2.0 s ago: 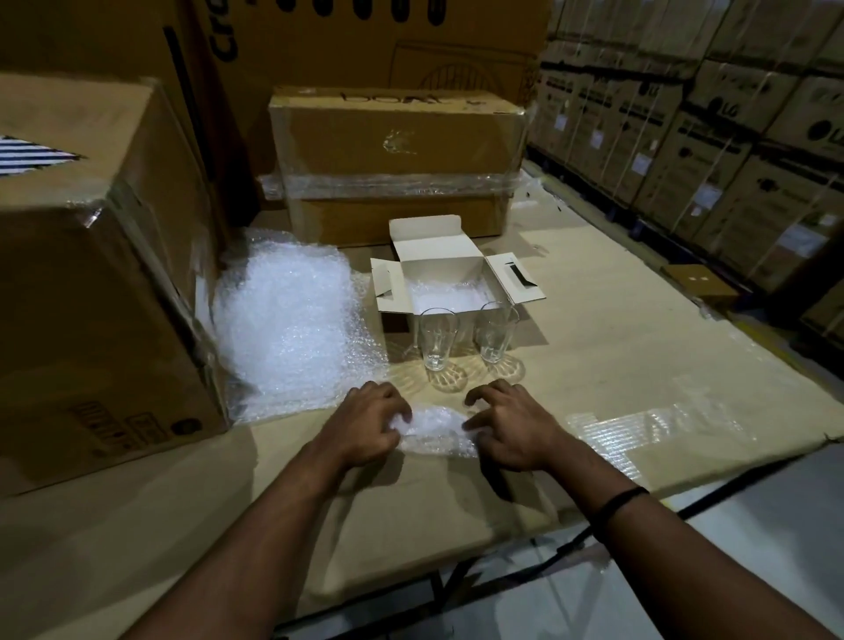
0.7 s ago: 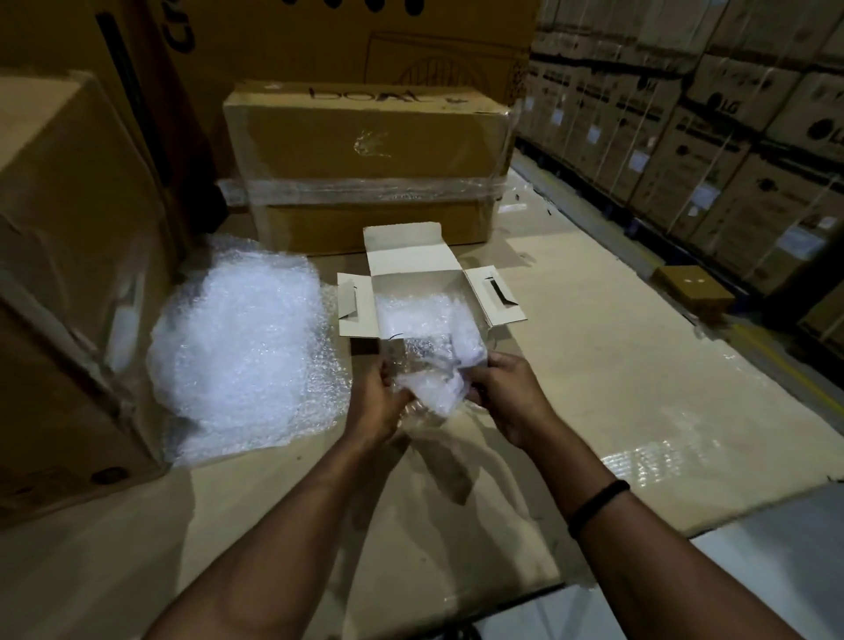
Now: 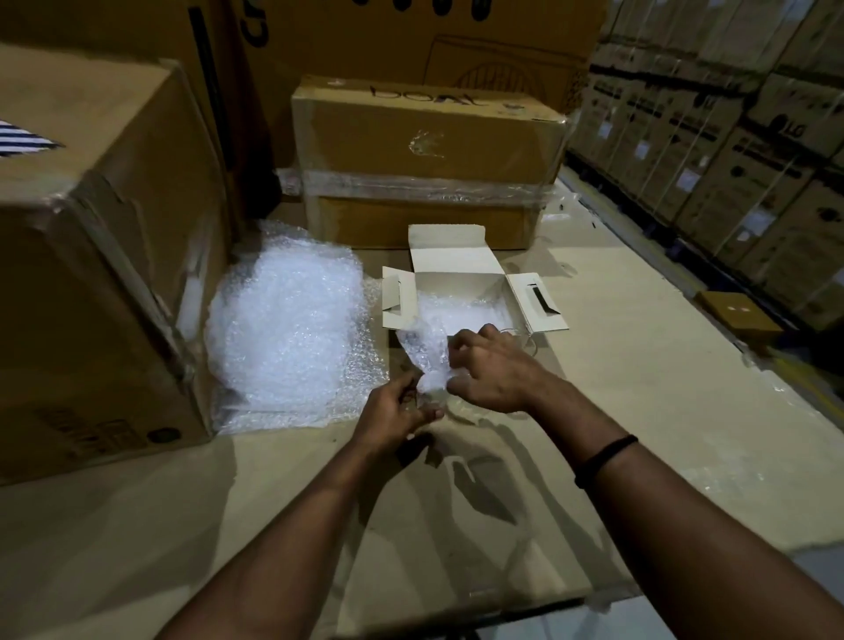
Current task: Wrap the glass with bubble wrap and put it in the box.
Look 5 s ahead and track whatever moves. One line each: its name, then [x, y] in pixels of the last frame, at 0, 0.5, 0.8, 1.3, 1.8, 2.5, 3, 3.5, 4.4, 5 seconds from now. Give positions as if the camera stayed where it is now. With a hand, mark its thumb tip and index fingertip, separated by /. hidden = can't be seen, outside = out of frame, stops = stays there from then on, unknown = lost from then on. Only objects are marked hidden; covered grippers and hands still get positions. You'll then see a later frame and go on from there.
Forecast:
clear drinking glass: [430, 393] [426, 394] [430, 391] [429, 391] [433, 385] [427, 371] stops
bubble wrap sheet: [427, 354] [417, 362] [427, 364] [430, 370] [433, 378] [427, 371] stops
bubble wrap sheet: hidden hidden hidden hidden hidden hidden hidden [295, 337] [325, 403] [383, 498]
left hand: [445, 414]/[430, 381] [443, 412]/[421, 401] [444, 416]/[432, 391] [443, 415]/[433, 385] [443, 417]/[431, 380] [446, 401]/[421, 371] [323, 370]/[317, 350] [306, 350]/[311, 348] [367, 462]/[370, 461] [340, 477]/[345, 454]
right hand: [444, 378]/[453, 369] [434, 359]/[418, 352] [458, 383]/[431, 372] [487, 377]/[450, 366] [459, 368]/[423, 357] [475, 430]/[467, 404] [465, 429]/[466, 416] [466, 428]/[466, 419] [468, 417]/[468, 430] [444, 446]/[447, 455]

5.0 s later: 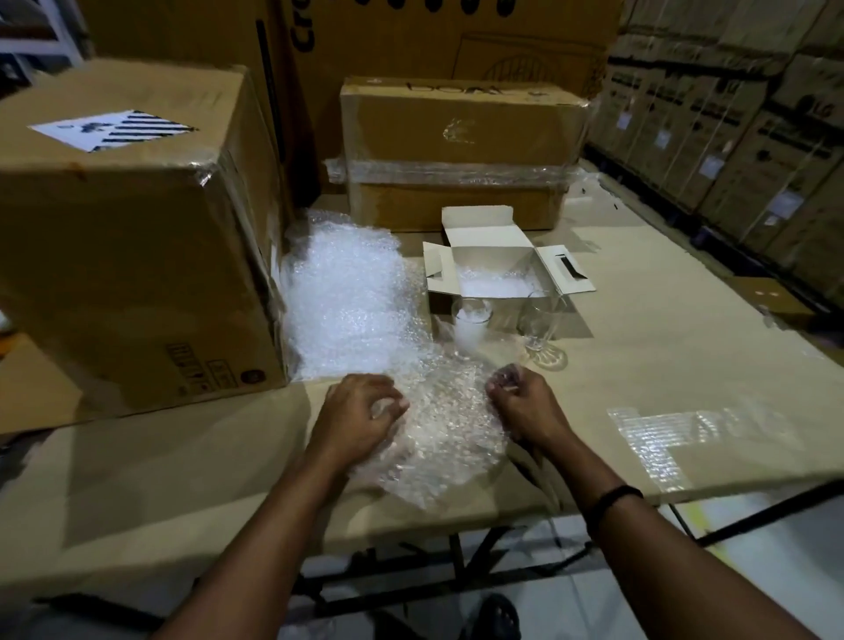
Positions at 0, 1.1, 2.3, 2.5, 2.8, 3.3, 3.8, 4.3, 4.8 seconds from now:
bubble wrap sheet: [439, 425] [404, 440] [464, 442] [483, 414] [524, 412] [536, 413] [516, 397] [504, 414] [496, 380]
left hand: [407, 400]/[405, 391] [385, 384]/[395, 357] [435, 416]/[436, 360] [412, 401]/[452, 351] [460, 398]/[467, 400] [516, 392]/[476, 384] [463, 393]/[467, 385] [479, 414]/[462, 413] [454, 377]/[460, 356]
right hand: [490, 385]/[492, 391] [445, 479]/[422, 462] [494, 432]/[518, 417] [527, 398]/[528, 389] [554, 380]/[534, 362] [551, 379]/[540, 362] [585, 378]/[559, 363] [531, 395]/[538, 393] [531, 376]/[499, 352]

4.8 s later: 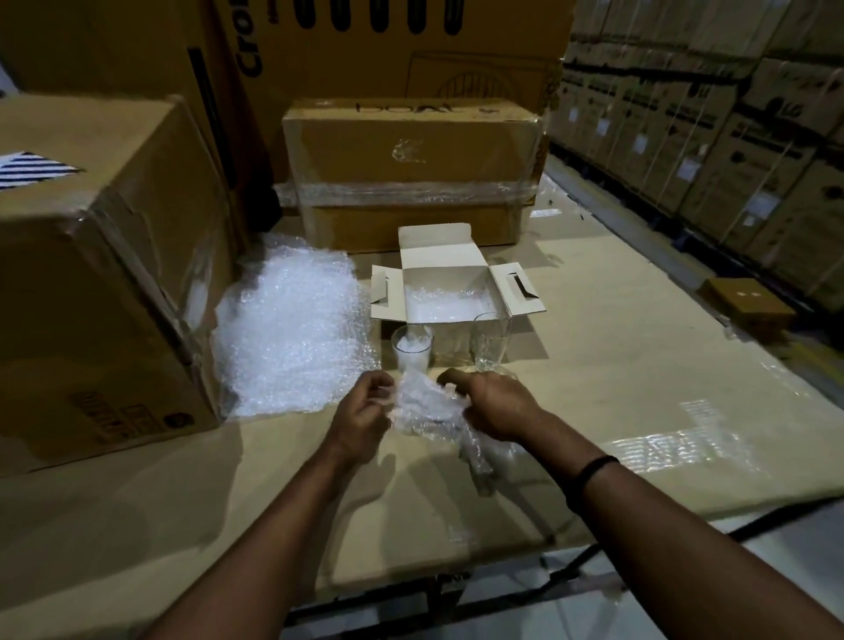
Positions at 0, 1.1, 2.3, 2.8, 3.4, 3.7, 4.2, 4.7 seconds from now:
clear drinking glass: [411, 351] [418, 369] [419, 368] [419, 364] [429, 296] [439, 288] [426, 305] [426, 299]
bubble wrap sheet: [435, 412] [414, 331] [415, 351] [412, 357] [433, 289] [439, 284] [426, 304] [427, 299]
left hand: [389, 412]/[396, 388] [432, 391]/[417, 369] [432, 392]/[419, 367] [433, 393]/[419, 359] [410, 379]/[397, 334] [422, 346]/[405, 331] [416, 338]/[415, 338] [406, 338]/[401, 322]
right hand: [474, 405]/[440, 381] [437, 344]/[418, 343] [445, 359]/[417, 352] [427, 350]/[405, 342] [429, 287]/[451, 275] [430, 273]/[448, 278] [417, 285]/[438, 297] [468, 340]/[482, 303]

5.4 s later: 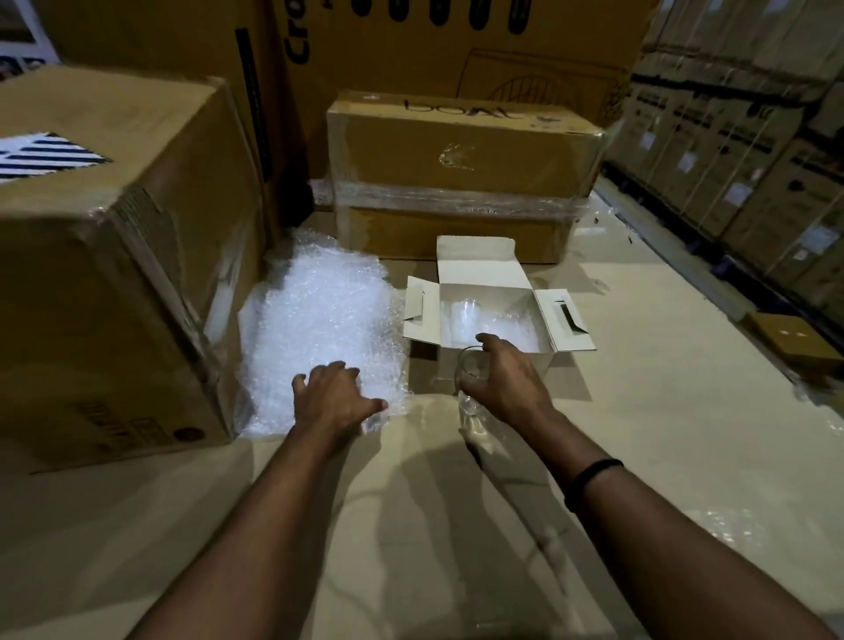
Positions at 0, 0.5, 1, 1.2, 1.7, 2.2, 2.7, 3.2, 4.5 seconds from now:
bubble wrap sheet: hidden [323, 355] [332, 381] [348, 397] [385, 468] [462, 491] [495, 517] [497, 517] [423, 519]
left hand: [382, 397]/[356, 374] [336, 374]/[334, 376] [354, 416]/[350, 401] [338, 379]/[311, 344] [326, 369]/[314, 361] [442, 507]/[432, 459] [464, 515]/[465, 453] [452, 492]/[440, 442] [387, 476]/[407, 449]
right hand: [459, 381]/[480, 334] [450, 387]/[453, 403] [402, 401]/[401, 404] [417, 402]/[407, 401] [480, 451]/[440, 410] [516, 453]/[514, 422] [534, 499]/[533, 443] [589, 503]/[610, 503] [434, 527]/[446, 470]

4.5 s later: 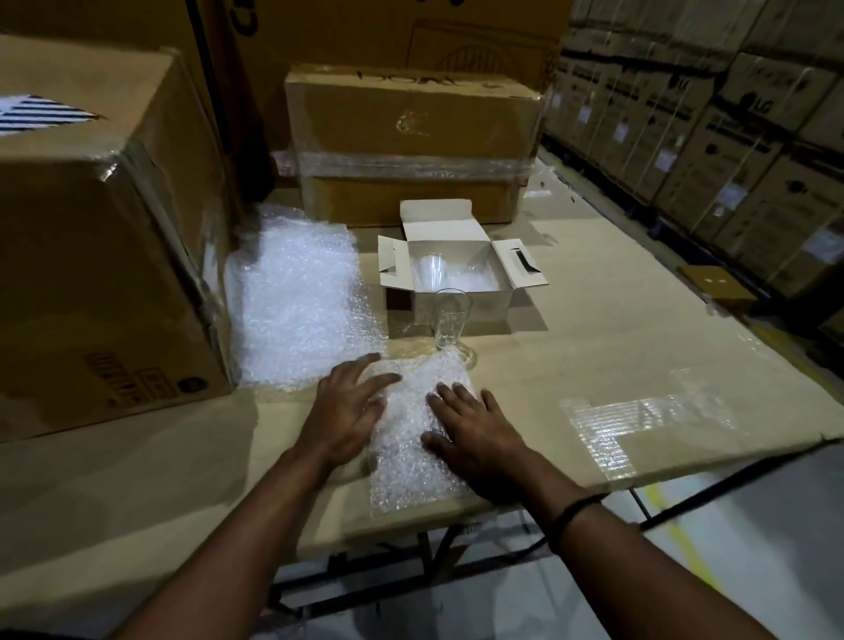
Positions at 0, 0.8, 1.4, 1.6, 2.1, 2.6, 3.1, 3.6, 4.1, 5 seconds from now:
bubble wrap sheet: [415, 429] [413, 413] [413, 415] [405, 395] [409, 404] [435, 392] [523, 309] [447, 281] [444, 301] [451, 310]
left hand: [382, 394]/[396, 374] [375, 401]/[384, 392] [373, 411]/[383, 401] [373, 395]/[381, 386] [383, 409]/[385, 411] [384, 392]/[397, 372] [454, 355]/[426, 323] [466, 338]/[441, 326] [468, 340]/[441, 331] [467, 332]/[445, 327]
right hand: [425, 432]/[431, 390] [449, 400]/[431, 384] [427, 400]/[437, 381] [443, 392]/[437, 387] [434, 414]/[432, 404] [466, 383]/[448, 374] [541, 337]/[531, 322] [471, 288]/[472, 272] [473, 315]/[453, 301] [474, 306]/[445, 297]

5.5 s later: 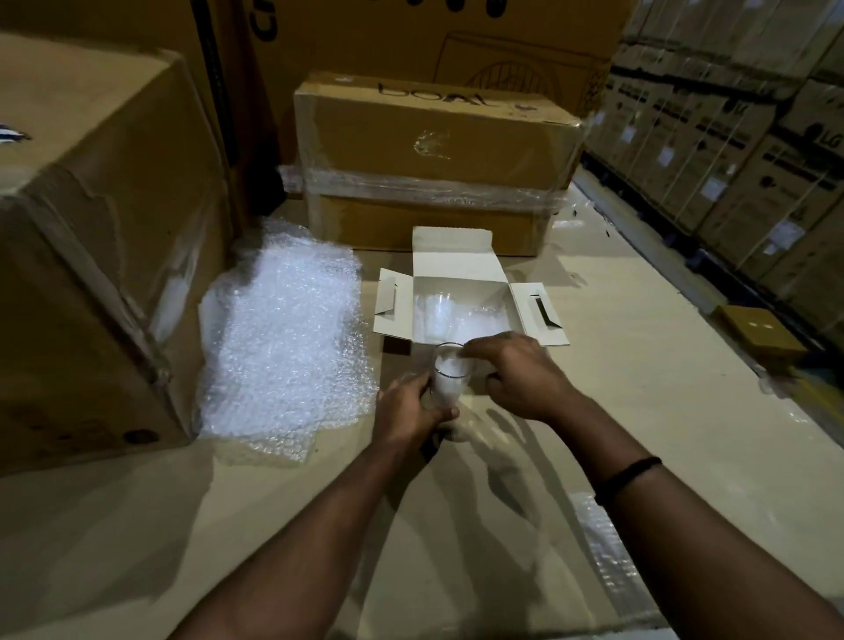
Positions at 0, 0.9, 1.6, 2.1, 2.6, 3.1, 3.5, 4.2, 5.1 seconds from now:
bubble wrap sheet: hidden [279, 374] [385, 493] [465, 498] [432, 498] [411, 509] [407, 510] [416, 519] [392, 511]
left hand: [462, 413]/[446, 386] [299, 408]/[300, 411] [364, 512]/[359, 481] [449, 504]/[438, 449] [384, 485]/[388, 450] [360, 470]/[368, 438] [358, 470]/[369, 437] [380, 509]/[370, 486] [365, 465]/[374, 440]
right hand: [495, 376]/[457, 354] [395, 430]/[389, 430] [435, 463]/[460, 462] [540, 465]/[550, 441] [473, 511]/[454, 463] [442, 508]/[452, 451] [432, 509]/[422, 444] [460, 482]/[486, 457] [431, 514]/[405, 462]

